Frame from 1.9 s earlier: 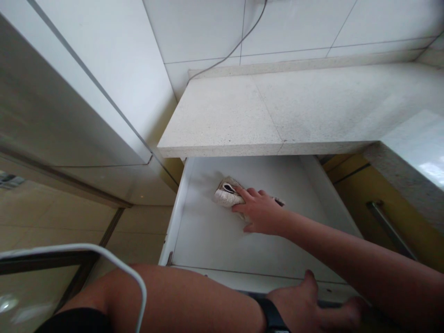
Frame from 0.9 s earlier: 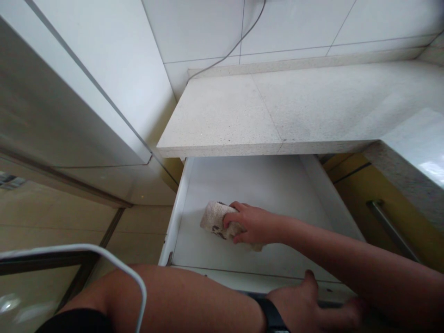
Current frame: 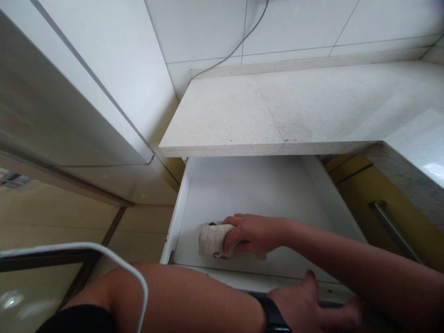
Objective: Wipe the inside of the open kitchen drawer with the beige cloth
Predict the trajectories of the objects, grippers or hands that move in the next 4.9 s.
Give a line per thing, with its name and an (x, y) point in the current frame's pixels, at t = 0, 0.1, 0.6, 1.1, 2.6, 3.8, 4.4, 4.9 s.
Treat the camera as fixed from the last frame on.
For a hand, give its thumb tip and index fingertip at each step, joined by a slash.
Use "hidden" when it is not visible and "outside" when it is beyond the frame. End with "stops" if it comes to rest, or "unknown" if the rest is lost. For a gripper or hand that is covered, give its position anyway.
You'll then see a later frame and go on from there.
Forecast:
beige cloth: (221, 240) (223, 231) (250, 182) (223, 229) (232, 195) (247, 186) (248, 188) (238, 197)
right hand: (238, 247)/(226, 249) (241, 239)/(229, 240) (256, 192)/(248, 188) (239, 238)/(226, 237) (240, 211)/(231, 211) (252, 190)/(250, 180) (259, 196)/(246, 180) (248, 211)/(238, 181)

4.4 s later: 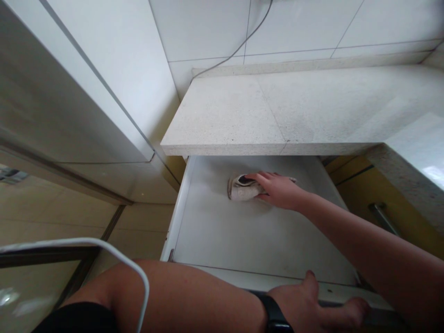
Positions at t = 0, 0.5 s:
beige cloth: (248, 188) (239, 196)
right hand: (259, 196)/(247, 179) (249, 210)/(239, 180)

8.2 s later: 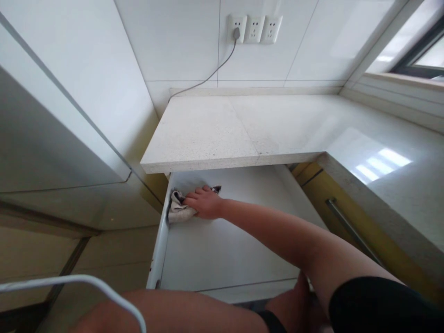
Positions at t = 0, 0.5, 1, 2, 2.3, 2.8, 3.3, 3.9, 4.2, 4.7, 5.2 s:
beige cloth: (185, 205) (211, 262) (233, 223) (243, 203) (209, 187) (256, 208) (230, 192) (268, 222) (258, 217) (249, 208) (279, 247)
right hand: (194, 216)/(186, 205) (228, 263)/(210, 255) (259, 231)/(243, 215) (294, 221)/(279, 216) (299, 217)/(284, 213) (302, 201)/(289, 200) (316, 177)/(306, 176) (300, 212)/(290, 212) (302, 224)/(291, 223) (301, 221)/(290, 218) (302, 221)/(290, 217)

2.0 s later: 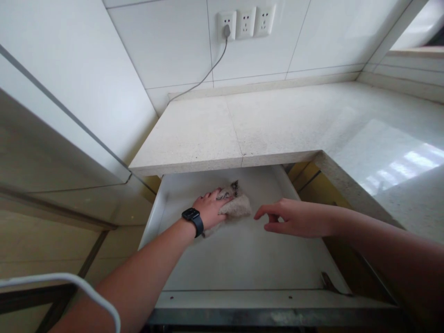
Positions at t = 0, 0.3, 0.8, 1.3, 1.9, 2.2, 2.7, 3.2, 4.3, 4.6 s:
beige cloth: (229, 205) (197, 189) (241, 211) (217, 194) (252, 227) (243, 220) (235, 210) (260, 254) (266, 256) (255, 243)
left hand: (226, 216)/(233, 198) (201, 189)/(196, 185) (237, 222)/(243, 208) (217, 200)/(217, 191) (244, 240)/(253, 222) (236, 230)/(245, 215) (234, 221)/(235, 205) (253, 269)/(264, 246) (261, 271)/(269, 246) (251, 254)/(258, 233)
right hand: (267, 228)/(256, 221) (271, 223)/(261, 218) (276, 206)/(267, 204) (299, 179)/(292, 178) (279, 217)/(271, 217) (277, 231)/(268, 229) (278, 228)/(269, 223) (280, 227)/(271, 222) (283, 224)/(271, 218) (282, 224)/(274, 221)

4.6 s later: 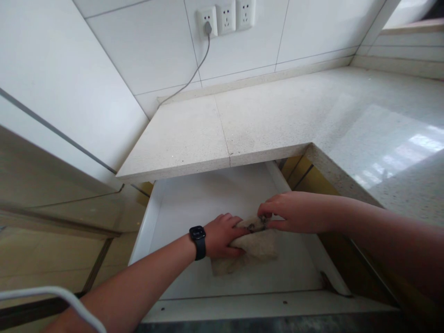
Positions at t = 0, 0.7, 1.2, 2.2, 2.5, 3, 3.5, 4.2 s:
beige cloth: (248, 245) (242, 224) (258, 252) (200, 195) (198, 193) (239, 175) (264, 231) (256, 189)
left hand: (244, 257)/(252, 234) (240, 238)/(243, 218) (253, 270)/(259, 243) (203, 196)/(197, 190) (200, 191)/(195, 179) (241, 180)/(237, 166) (270, 233)/(278, 212) (258, 207)/(263, 196)
right hand: (271, 224)/(265, 222) (271, 224)/(263, 219) (273, 226)/(264, 220) (274, 226)/(263, 217) (272, 227)/(261, 218) (271, 223)/(261, 216) (263, 205)/(254, 206) (264, 213)/(259, 215)

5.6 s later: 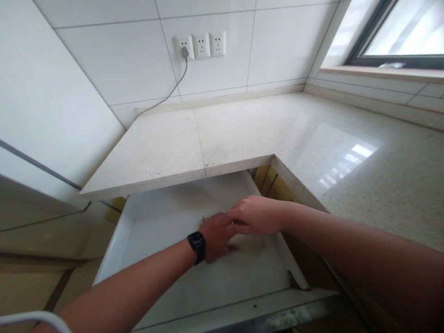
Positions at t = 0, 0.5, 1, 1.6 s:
beige cloth: (237, 240) (209, 188) (200, 237) (264, 269)
left hand: (236, 249)/(244, 226) (215, 196)/(213, 181) (194, 264)/(209, 239) (255, 304)/(270, 274)

